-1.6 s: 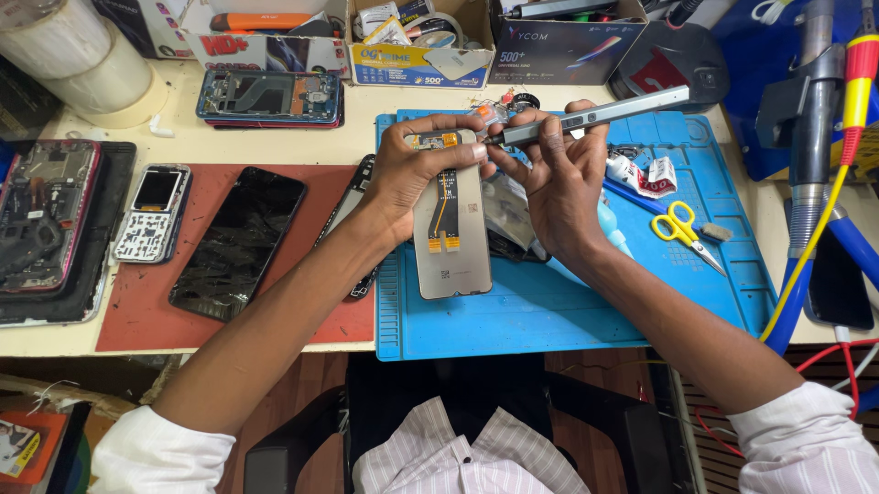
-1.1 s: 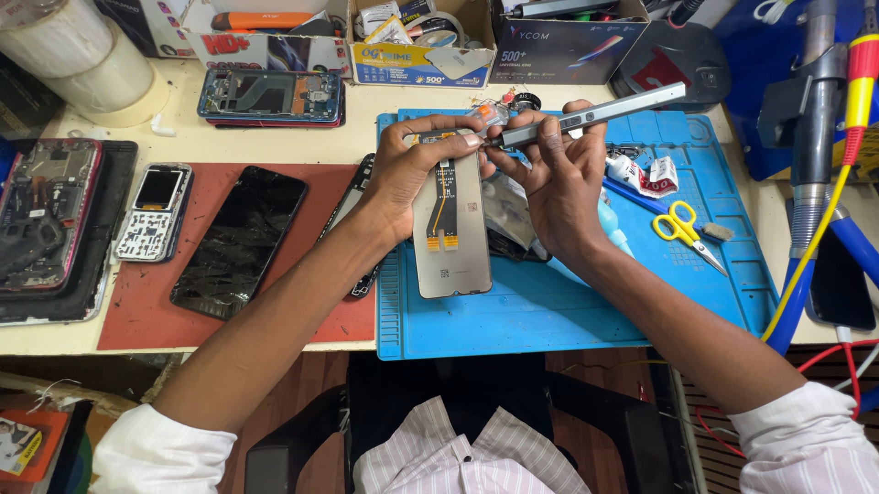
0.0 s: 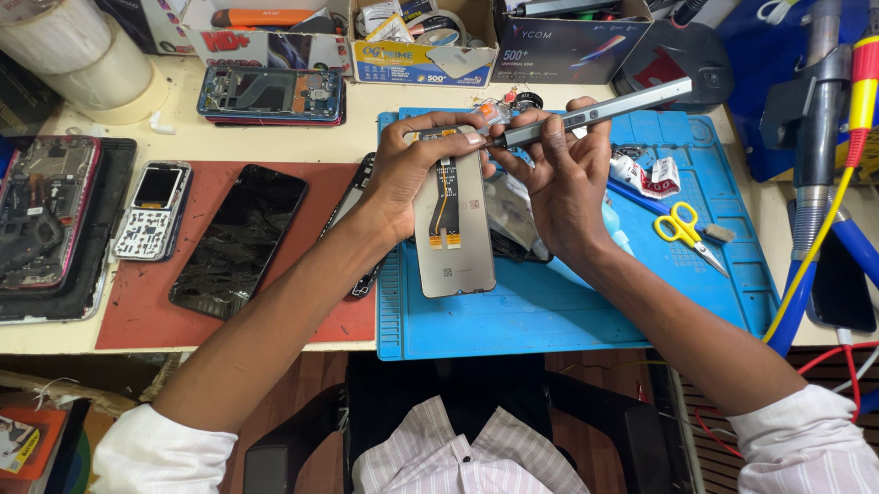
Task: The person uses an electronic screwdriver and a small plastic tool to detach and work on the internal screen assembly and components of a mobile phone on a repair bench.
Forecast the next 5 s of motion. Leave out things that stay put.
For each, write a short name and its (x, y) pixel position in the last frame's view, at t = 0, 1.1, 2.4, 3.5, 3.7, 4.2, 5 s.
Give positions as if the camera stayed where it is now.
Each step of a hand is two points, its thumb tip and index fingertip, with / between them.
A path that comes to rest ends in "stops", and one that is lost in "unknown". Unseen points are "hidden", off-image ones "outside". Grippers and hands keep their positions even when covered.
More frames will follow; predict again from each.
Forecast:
phone screen assembly with flex cable: (450, 213) (449, 211) (448, 206) (445, 203) stops
left hand: (475, 141)/(486, 122) (469, 136)/(479, 120) (467, 134)/(475, 116) (459, 127)/(469, 114) (460, 126)/(468, 112) (458, 124)/(464, 109) (451, 120)/(458, 104)

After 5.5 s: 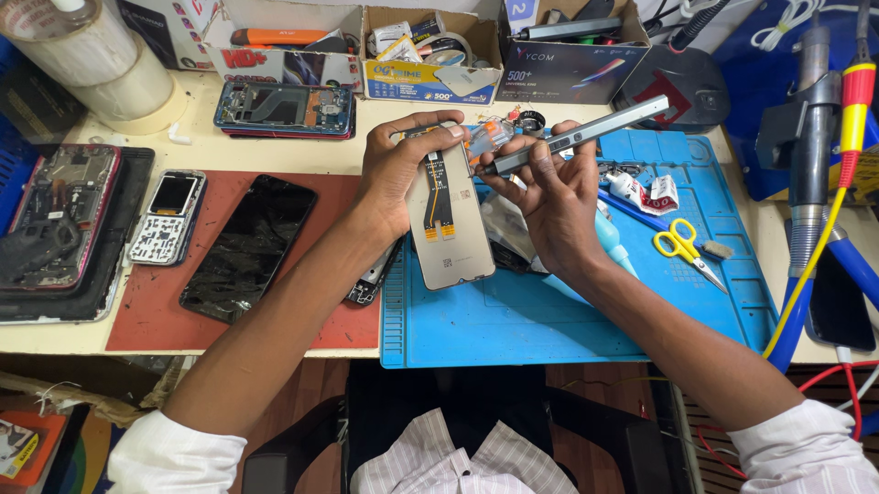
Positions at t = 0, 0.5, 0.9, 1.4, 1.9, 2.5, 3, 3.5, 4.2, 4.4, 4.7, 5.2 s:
phone screen assembly with flex cable: (444, 207) (442, 205) (441, 203) (437, 200) (435, 195) (432, 191) (427, 188) (425, 183) (419, 178) stops
silver electric screwdriver: (575, 134) (574, 135) (572, 135) (570, 136) (568, 138) (564, 139) (562, 139) (560, 141) (556, 141) stops
left hand: (455, 132)/(462, 119) (452, 133)/(457, 116) (448, 130)/(454, 114) (443, 128)/(450, 109) (441, 123)/(445, 105) (435, 118)/(438, 102) (432, 112)/(435, 96) (426, 110)/(429, 94) (420, 105)/(423, 89) (417, 105)/(420, 90) (414, 101)/(418, 85) (412, 99)/(416, 84)
right hand: (539, 146)/(548, 130) (537, 147)/(547, 131) (536, 147)/(546, 131) (535, 147)/(542, 133) (533, 149)/(542, 132) (529, 151)/(538, 136) (530, 152)/(537, 136) (528, 154)/(536, 136) (523, 155)/(532, 138) stops

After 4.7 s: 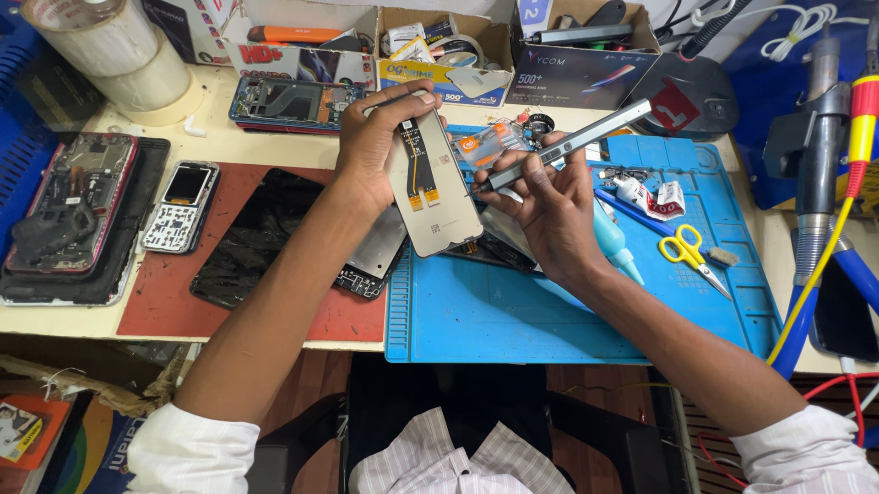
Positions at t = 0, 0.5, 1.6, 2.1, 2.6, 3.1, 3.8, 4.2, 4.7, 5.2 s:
phone screen assembly with flex cable: (426, 176) (425, 174) (420, 167) (416, 164) (416, 163) (416, 161) (414, 160) (413, 160) (411, 158) (404, 152)
left hand: (427, 102)/(431, 85) (425, 99)/(429, 84) (419, 91)/(423, 77) (416, 91)/(419, 74) (416, 88)/(418, 73) (413, 84)/(417, 70) (411, 85)/(415, 69) (411, 84)/(415, 68) (408, 82)/(410, 65) (401, 75)/(401, 61)

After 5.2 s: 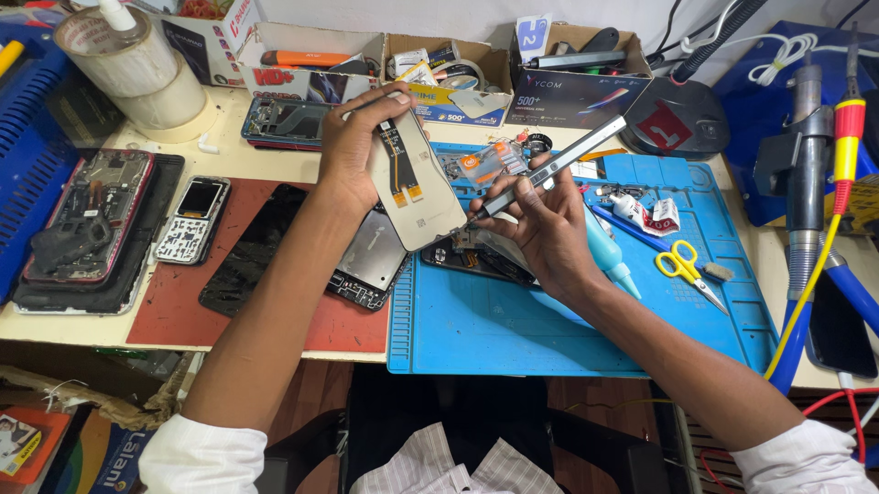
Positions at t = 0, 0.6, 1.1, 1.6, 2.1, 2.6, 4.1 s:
phone screen assembly with flex cable: (407, 173) (446, 212) (453, 220) (464, 209) (461, 216) (462, 223) (485, 224)
silver electric screwdriver: (551, 167) (520, 157) (520, 211) (521, 217) (522, 223) (523, 230) hidden
left hand: (404, 103)/(405, 89) (462, 136)/(470, 138) (450, 129)/(479, 142) (426, 118)/(460, 122) (442, 127)/(474, 134) (450, 134)/(481, 144) (508, 186)/(523, 199)
right hand: (525, 180)/(529, 161) (520, 189)/(527, 176) (506, 195)/(523, 188) (492, 207)/(495, 215) (509, 198)/(502, 201) (529, 177)/(539, 179) (511, 160)/(511, 144)

